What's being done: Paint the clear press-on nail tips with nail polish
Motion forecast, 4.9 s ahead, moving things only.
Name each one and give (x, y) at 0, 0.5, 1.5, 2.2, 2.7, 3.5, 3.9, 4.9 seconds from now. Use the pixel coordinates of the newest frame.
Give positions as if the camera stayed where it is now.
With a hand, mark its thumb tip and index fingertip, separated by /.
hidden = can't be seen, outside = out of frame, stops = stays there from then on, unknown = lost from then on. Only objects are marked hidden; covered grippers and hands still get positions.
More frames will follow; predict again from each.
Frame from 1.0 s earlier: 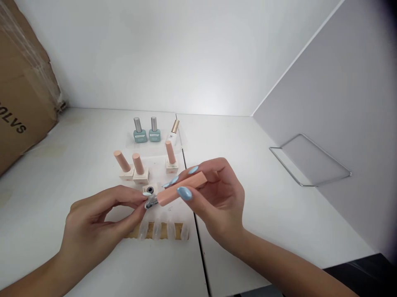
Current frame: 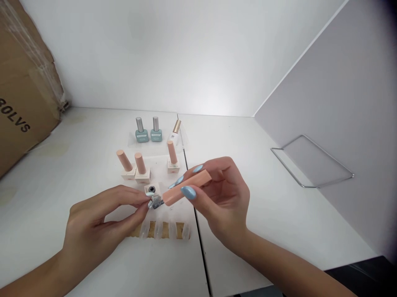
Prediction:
peach nail polish brush cap: (184, 187) (186, 183) (186, 176) (186, 184) (185, 183) (183, 182) (180, 188) (184, 189)
right hand: (181, 183)/(202, 179) (183, 176)/(205, 175) (180, 172)/(204, 172) (183, 179)/(202, 174) (183, 176)/(203, 173) (182, 179)/(198, 173) (177, 186)/(198, 175) (179, 183)/(203, 178)

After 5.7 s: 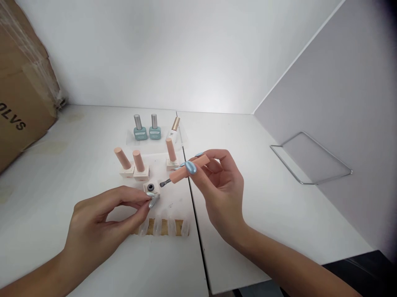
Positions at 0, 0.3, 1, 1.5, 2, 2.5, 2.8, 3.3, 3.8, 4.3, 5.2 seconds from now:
peach nail polish brush cap: (186, 171) (181, 179) (184, 172) (183, 174) (185, 177) (183, 180) (189, 171) (189, 170) (189, 173) (187, 176) (191, 169)
clear press-on nail tip: (154, 200) (154, 195) (154, 198) (155, 196) (160, 196) (159, 196) (157, 200) (157, 199) (152, 197) (153, 192) (158, 199)
left hand: (142, 202)/(144, 202) (146, 197)/(148, 198) (147, 200)/(148, 200) (145, 199)/(147, 198) (147, 198)/(150, 198) (147, 199)/(150, 200) (144, 202)/(147, 202) (143, 203)/(147, 202) (143, 198)/(146, 199) (143, 192)/(157, 184) (144, 200)/(149, 200)
right hand: (186, 160)/(203, 166) (179, 176)/(196, 166) (184, 163)/(199, 166) (180, 168)/(198, 165) (181, 173)/(199, 169) (174, 181)/(197, 170) (190, 161)/(205, 164) (190, 160)/(205, 165) (189, 165)/(205, 162) (187, 170)/(203, 160) (190, 164)/(206, 159)

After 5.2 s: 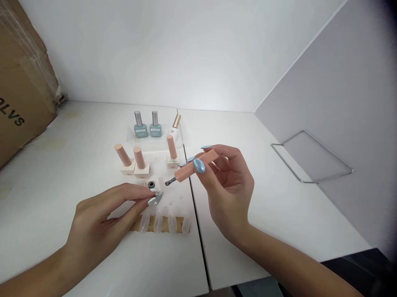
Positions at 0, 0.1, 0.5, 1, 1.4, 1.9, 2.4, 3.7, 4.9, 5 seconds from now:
peach nail polish brush cap: (192, 167) (192, 172) (192, 166) (190, 169) (187, 178) (188, 179) (190, 179) (191, 178) (189, 176) (187, 177)
left hand: (144, 199)/(148, 198) (144, 196)/(150, 196) (143, 200)/(149, 199) (146, 198)/(150, 198) (147, 197)/(153, 194) (146, 199)/(154, 197) (147, 198)/(154, 197) (152, 194)/(154, 195) (151, 196)/(155, 195) (149, 197)/(154, 196)
right hand: (191, 162)/(209, 156) (189, 166)/(206, 158) (192, 160)/(207, 156) (188, 165)/(206, 158) (183, 175)/(202, 168) (181, 176)/(200, 171) (185, 175)/(203, 169) (191, 173)/(204, 162) (192, 168)/(199, 161) (187, 171)/(198, 161)

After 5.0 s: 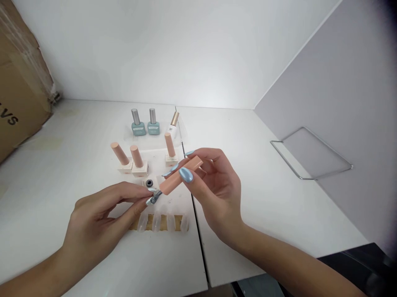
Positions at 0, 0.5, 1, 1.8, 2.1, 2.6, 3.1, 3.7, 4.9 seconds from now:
peach nail polish brush cap: (179, 177) (182, 181) (184, 181) (184, 171) (189, 170) (190, 167) (190, 168) (187, 172) (182, 175)
right hand: (179, 170)/(191, 159) (179, 176)/(196, 170) (178, 173)/(198, 165) (183, 160)/(197, 157) (193, 159)/(203, 154) (194, 158)/(205, 154) (194, 157)/(203, 154) (188, 162)/(204, 156) (178, 167)/(197, 162)

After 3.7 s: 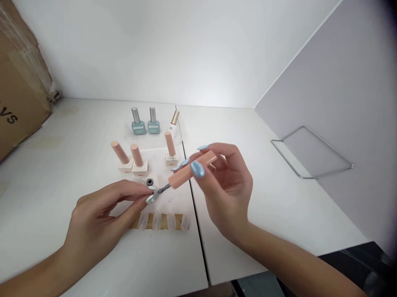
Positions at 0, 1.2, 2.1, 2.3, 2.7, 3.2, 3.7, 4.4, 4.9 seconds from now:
peach nail polish brush cap: (189, 172) (183, 174) (185, 175) (186, 169) (182, 175) (184, 177) (186, 175) (185, 176) (184, 178)
left hand: (143, 197)/(147, 195) (142, 200)/(150, 199) (153, 192)/(152, 193) (155, 194)/(152, 194) (154, 193)/(154, 194) (148, 194)/(153, 195) (146, 194)/(152, 195) stops
right hand: (190, 162)/(205, 155) (179, 166)/(198, 161) (185, 169)/(199, 159) (188, 160)/(198, 155) (182, 171)/(192, 162) (185, 170)/(198, 160) (185, 169)/(201, 159) (182, 169)/(199, 161) (180, 173)/(197, 163)

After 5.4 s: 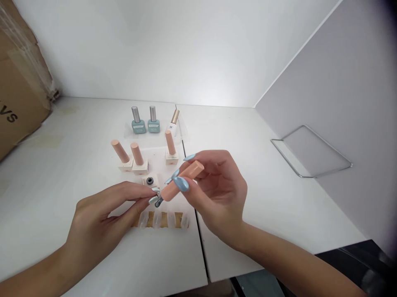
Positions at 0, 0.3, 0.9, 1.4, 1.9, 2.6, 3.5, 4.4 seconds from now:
peach nail polish brush cap: (181, 182) (191, 167) (192, 169) (193, 166) (192, 164) (190, 177) (202, 156) (193, 170)
clear press-on nail tip: (159, 197) (160, 200) (160, 199) (156, 195) (157, 195) (158, 197) (132, 208) (103, 257)
left hand: (145, 197)/(153, 199) (144, 199)/(150, 202) (145, 198)/(151, 199) (146, 198)/(148, 196) (147, 197)/(149, 197) (146, 198)/(151, 197) (138, 202)/(130, 211) (102, 257)/(106, 260)
right hand: (175, 177)/(195, 171) (190, 158)/(206, 156) (192, 160)/(209, 156) (197, 156)/(207, 155) (197, 155)/(206, 154) (190, 165)/(207, 160) (206, 141)/(216, 143) (199, 152)/(208, 155)

